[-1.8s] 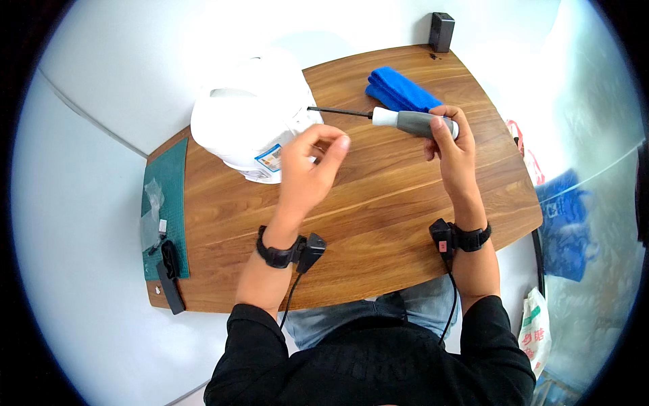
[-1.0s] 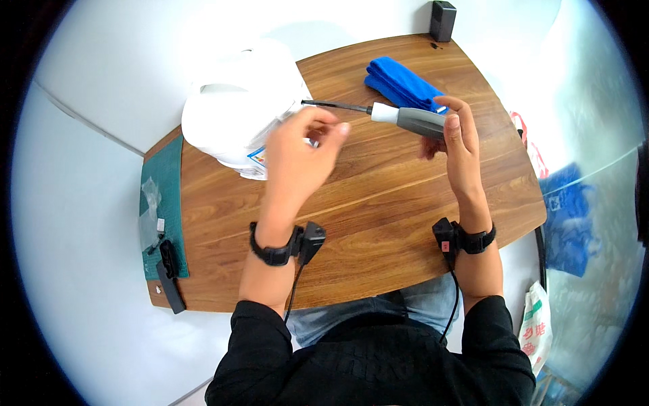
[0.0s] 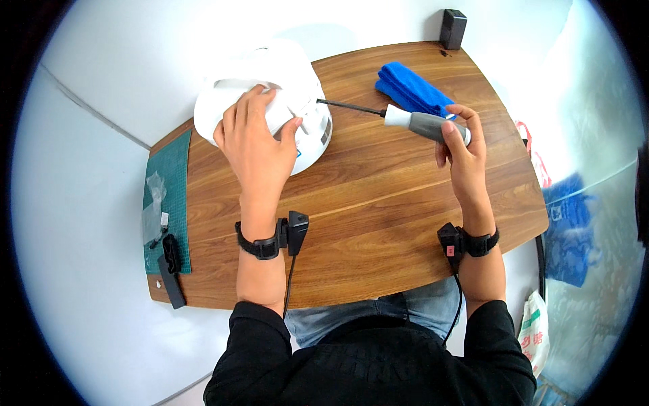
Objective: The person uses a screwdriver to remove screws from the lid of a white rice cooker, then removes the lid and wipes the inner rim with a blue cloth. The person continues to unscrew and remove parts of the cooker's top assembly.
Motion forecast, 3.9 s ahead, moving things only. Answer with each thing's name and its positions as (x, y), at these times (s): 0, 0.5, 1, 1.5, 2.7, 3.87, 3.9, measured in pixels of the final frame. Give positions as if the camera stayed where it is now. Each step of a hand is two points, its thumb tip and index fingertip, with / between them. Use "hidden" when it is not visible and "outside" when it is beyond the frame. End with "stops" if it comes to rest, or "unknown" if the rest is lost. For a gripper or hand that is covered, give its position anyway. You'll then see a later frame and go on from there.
gray and white screwdriver: (410, 120) (411, 117) (410, 119) (410, 119) (409, 121) (517, 150) (519, 155)
left hand: (294, 122)/(271, 93) (296, 120)/(273, 92) (295, 121)/(276, 89) (307, 118)/(310, 101) (305, 96)/(306, 97) (483, 152)/(478, 149) (486, 151)/(481, 148)
right hand: (446, 121)/(443, 108) (457, 111)/(449, 101) (444, 122)/(440, 108) (440, 120)/(446, 103) (435, 120)/(432, 117) (530, 175)/(519, 176) (529, 178)/(518, 179)

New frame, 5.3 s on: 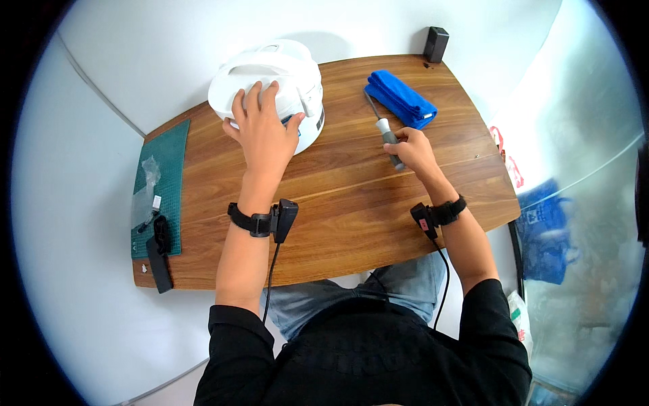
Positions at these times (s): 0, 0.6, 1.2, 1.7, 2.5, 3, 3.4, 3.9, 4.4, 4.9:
gray and white screwdriver: (385, 132) (393, 124) (393, 113) stops
white rice cooker body: (302, 117) (292, 130) stops
small white plastic hinge cover: (309, 99) (290, 125) (284, 130) (292, 129) (287, 133) (286, 133) (285, 133) (281, 134) (295, 159) (426, 144)
left hand: (297, 119)/(273, 87) (270, 133)/(258, 104) (255, 138)/(240, 127) (277, 141)/(272, 135) (281, 144)/(268, 138) (280, 144)/(268, 137) (280, 145)/(267, 137) (276, 144)/(264, 140) (288, 158)/(280, 157) (373, 188)/(375, 165)
right hand: (386, 146)/(394, 143) (398, 137)/(405, 124) (398, 113)/(405, 104) (315, 137)/(314, 116) (302, 138)/(308, 114) (306, 131)/(311, 115) (308, 128)/(310, 117) (304, 129)/(309, 114) (329, 155)/(325, 150) (431, 164)/(434, 158)

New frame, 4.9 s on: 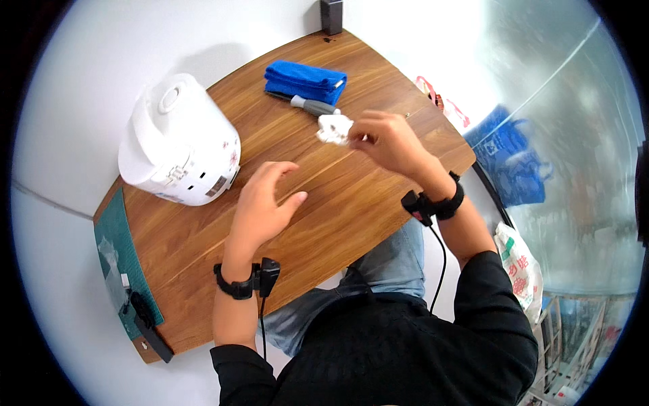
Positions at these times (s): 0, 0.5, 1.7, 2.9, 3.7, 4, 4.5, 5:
white rice cooker body: (198, 154) (198, 154) (205, 191) (215, 196) stops
white rice cooker lid: (157, 130) (157, 130) (169, 148) (174, 158) (169, 167) stops
small white plastic hinge cover: (335, 129) (365, 94) stops
left hand: (300, 193)/(294, 168) (320, 182)/(309, 152) (194, 202)/(137, 182) (200, 212)/(137, 207) (199, 221)/(138, 212) (202, 219)/(137, 213) (202, 213)/(136, 212) (201, 214)/(143, 205)
right hand: (353, 144)/(354, 137) (374, 100)/(377, 102) (222, 189)/(233, 112) (234, 162)/(225, 93) (234, 166)/(211, 98) (237, 160)/(213, 100) (232, 152)/(209, 105) (230, 150)/(207, 111)

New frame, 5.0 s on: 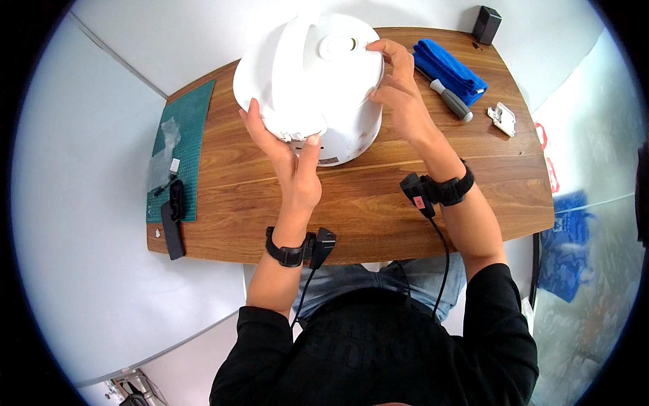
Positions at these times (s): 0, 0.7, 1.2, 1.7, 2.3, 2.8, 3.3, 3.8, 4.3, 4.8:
white rice cooker body: (331, 132) (330, 128) (327, 124) (325, 123) (316, 126) (318, 130) stops
left hand: (315, 138)/(251, 99) (312, 131)/(262, 95) (309, 123)/(263, 94) (297, 127)/(248, 97) (258, 124)/(229, 98) (276, 131)/(221, 102) (273, 130)/(216, 97) (269, 128)/(217, 92) (264, 125)/(224, 97) (276, 117)/(230, 72)
right hand: (374, 94)/(366, 47) (366, 92)/(363, 49) (364, 83)/(373, 30) (377, 52)/(354, 20) (369, 82)/(360, 35) (369, 88)/(362, 28) (367, 89)/(358, 29) (364, 83)/(360, 28) (359, 90)/(359, 35) (349, 92)/(360, 30)

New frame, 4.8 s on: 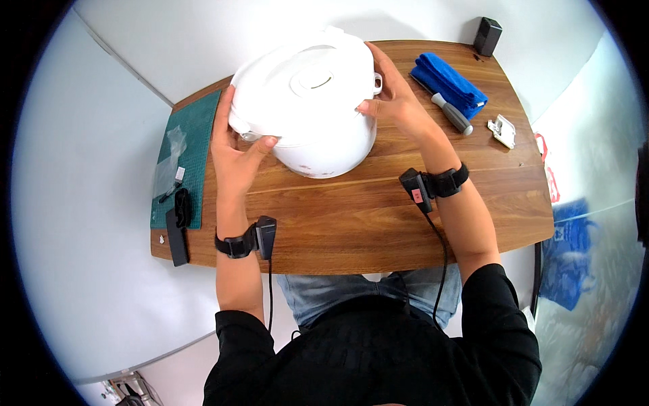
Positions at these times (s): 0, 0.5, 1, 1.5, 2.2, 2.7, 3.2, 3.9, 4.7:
gray and white screwdriver: (443, 104) (443, 104) (443, 104) (443, 104) (443, 104) (443, 104) (443, 104) (445, 103) (511, 86)
white rice cooker body: (319, 145) (319, 145) (319, 145) (319, 145) (319, 145) (319, 145) (319, 145) (330, 114) (340, 98)
white rice cooker lid: (303, 86) (325, 59) (342, 34) (174, 183) (204, 177) (198, 176) stops
left hand: (281, 132)/(236, 86) (268, 113)/(227, 64) (244, 91)/(203, 45) (151, 210)/(144, 201) (184, 189)/(170, 188) (189, 196)/(175, 191) (284, 173)/(238, 123) (322, 159)/(293, 120) (332, 136)/(294, 83)
right hand: (352, 108)/(363, 45) (376, 77)/(408, 12) (455, 28)/(451, 5) (206, 181)/(210, 135) (224, 178)/(237, 154) (242, 204)/(240, 172) (428, 145)/(427, 133) (456, 126)/(458, 106) (540, 59)/(537, 47)

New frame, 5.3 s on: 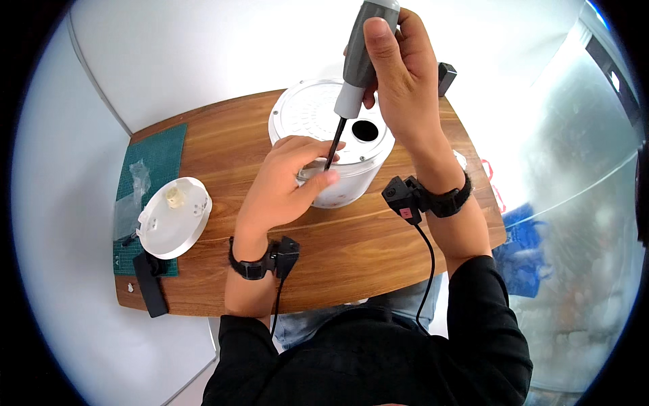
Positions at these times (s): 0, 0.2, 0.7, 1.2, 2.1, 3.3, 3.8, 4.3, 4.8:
gray and white screwdriver: (353, 86) (341, 82) (370, 70) (360, 81) (370, 85) (368, 73) (374, 73) (373, 72) (379, 76)
left hand: (333, 169)/(339, 149) (340, 153)/(341, 146) (355, 145)/(359, 130) (350, 153)/(355, 141) (356, 147)/(359, 139) (345, 149)/(347, 142) (351, 154)/(351, 142) (353, 161)/(356, 145) (357, 159)/(356, 145)
right hand: (364, 20)/(360, 19) (329, 65)/(337, 36) (361, 78)/(358, 50) (357, 105)/(351, 63) (371, 96)/(366, 57) (357, 85)/(355, 55) (352, 87)/(364, 54) (356, 86)/(371, 56) (358, 93)/(372, 53)

